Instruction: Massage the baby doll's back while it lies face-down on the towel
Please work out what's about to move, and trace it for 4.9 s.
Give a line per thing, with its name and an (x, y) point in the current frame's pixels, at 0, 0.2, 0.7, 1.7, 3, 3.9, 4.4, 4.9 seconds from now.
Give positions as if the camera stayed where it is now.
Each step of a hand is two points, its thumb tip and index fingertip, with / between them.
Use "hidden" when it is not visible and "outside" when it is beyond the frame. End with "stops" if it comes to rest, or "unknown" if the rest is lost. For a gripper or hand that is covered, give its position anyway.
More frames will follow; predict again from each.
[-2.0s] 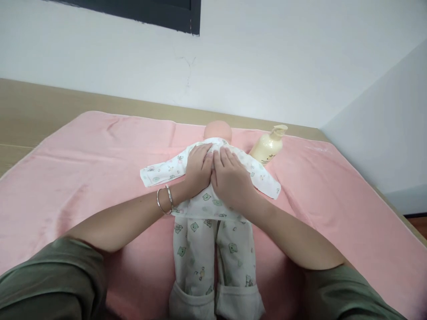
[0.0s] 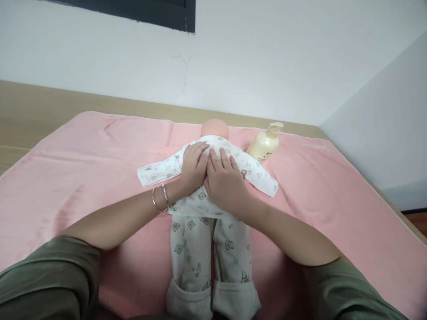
left hand: (205, 152)/(211, 147) (206, 152)/(213, 145) (206, 148)/(205, 144) (210, 158)/(210, 158) (212, 158)/(210, 159) (210, 157)/(212, 157) (209, 151)/(208, 144) (209, 150)/(209, 145)
right hand: (206, 175)/(204, 156) (211, 160)/(208, 145) (214, 165)/(216, 148) (218, 153)/(218, 150) (220, 152)/(219, 154) (217, 155)/(220, 147) (217, 152)/(224, 139) (216, 151)/(221, 141)

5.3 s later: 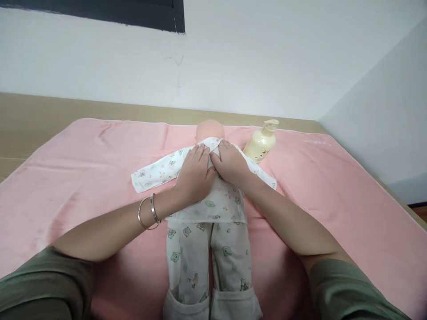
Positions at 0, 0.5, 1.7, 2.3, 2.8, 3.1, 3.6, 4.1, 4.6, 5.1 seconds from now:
left hand: (210, 164)/(209, 148) (208, 160)/(207, 153) (201, 150)/(204, 155) (202, 152)/(205, 145) (203, 152)/(205, 145) (202, 152)/(205, 145) (202, 151)/(202, 155) (198, 152)/(198, 157) (201, 152)/(202, 154) (203, 154)/(205, 149)
right hand: (214, 152)/(218, 143) (211, 154)/(214, 147) (208, 164)/(207, 149) (211, 153)/(216, 143) (211, 154)/(216, 142) (211, 153)/(216, 142) (211, 160)/(213, 151) (210, 163)/(215, 149) (210, 161)/(211, 147) (212, 157)/(216, 146)

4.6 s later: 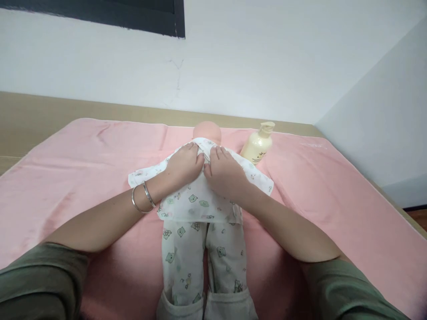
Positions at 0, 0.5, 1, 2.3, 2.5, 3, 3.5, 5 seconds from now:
left hand: (199, 152)/(199, 154) (201, 155)/(202, 150) (201, 152)/(203, 146) (202, 152)/(203, 146) (203, 154)/(204, 148) (201, 150)/(200, 156) (202, 156)/(202, 160) (201, 154)/(202, 156)
right hand: (207, 161)/(209, 148) (209, 158)/(214, 147) (209, 154)/(214, 141) (208, 155)/(213, 142) (210, 153)/(215, 141) (209, 160)/(208, 158) (210, 156)/(211, 155) (211, 157)/(209, 151)

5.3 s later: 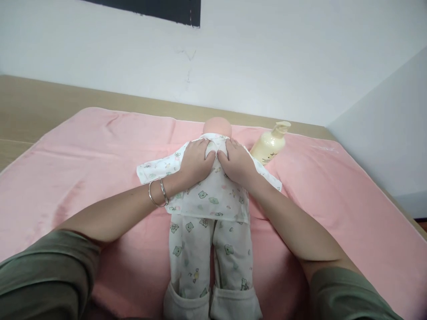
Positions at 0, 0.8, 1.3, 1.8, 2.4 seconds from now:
left hand: (210, 150)/(211, 146) (210, 151)/(212, 155) (211, 153)/(215, 153) (212, 161)/(215, 156) (206, 149)/(211, 145)
right hand: (220, 149)/(223, 141) (219, 157)/(221, 148) (220, 152)/(220, 150) (222, 148)/(222, 146) (224, 149)/(219, 134)

